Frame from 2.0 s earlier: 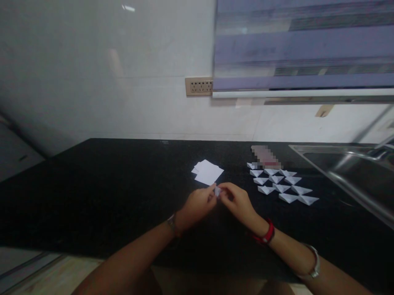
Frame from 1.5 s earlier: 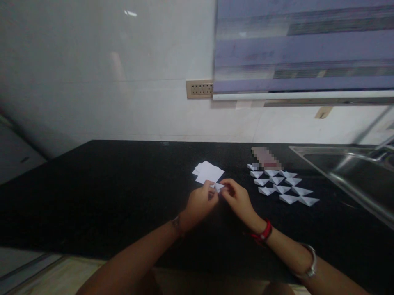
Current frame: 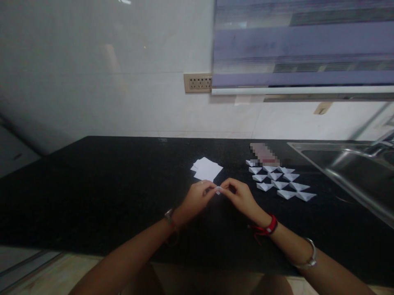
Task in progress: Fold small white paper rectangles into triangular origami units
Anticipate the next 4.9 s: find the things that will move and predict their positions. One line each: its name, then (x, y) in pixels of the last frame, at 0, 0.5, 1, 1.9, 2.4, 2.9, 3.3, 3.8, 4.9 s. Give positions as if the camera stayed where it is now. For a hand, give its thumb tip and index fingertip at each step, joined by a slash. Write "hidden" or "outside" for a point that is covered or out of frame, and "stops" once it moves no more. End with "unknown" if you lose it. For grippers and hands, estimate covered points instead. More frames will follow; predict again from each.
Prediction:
small folded white paper: (218, 189) (218, 188) (217, 188) (217, 182) (215, 184) (213, 198) (219, 190) (217, 191) (220, 201)
left hand: (217, 189)/(218, 191) (216, 187)/(217, 191) (215, 186)/(217, 190) (209, 178)/(209, 180) (209, 178)/(209, 180) (215, 188)/(214, 188) (220, 199)/(216, 188) (217, 199)/(214, 193) (220, 203)/(216, 201)
right hand: (220, 189)/(221, 190) (220, 189)/(221, 193) (220, 187)/(218, 189) (227, 180)/(227, 184) (226, 185)/(224, 187) (217, 199)/(213, 195) (223, 188)/(220, 187) (221, 195)/(218, 196) (222, 196)/(221, 198)

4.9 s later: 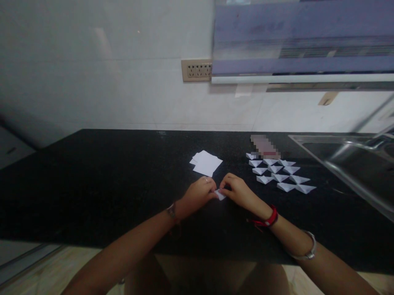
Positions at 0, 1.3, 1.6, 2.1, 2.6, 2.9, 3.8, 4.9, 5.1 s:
small folded white paper: (220, 194) (220, 197) (220, 197) (219, 198) (223, 194) (222, 192) (253, 201) stops
left hand: (220, 196)/(215, 194) (221, 198)/(216, 196) (221, 198)/(215, 198) (220, 199)/(214, 197) (216, 196)/(215, 193) (216, 193)/(216, 191) (248, 202)/(251, 192) (249, 202)/(249, 199) (250, 201)/(249, 200)
right hand: (222, 189)/(221, 191) (221, 194)/(220, 197) (219, 195)/(219, 198) (222, 196)/(219, 200) (229, 199)/(220, 185) (227, 196)/(221, 189) (262, 204)/(255, 200) (264, 208)/(257, 202) (261, 207)/(255, 204)

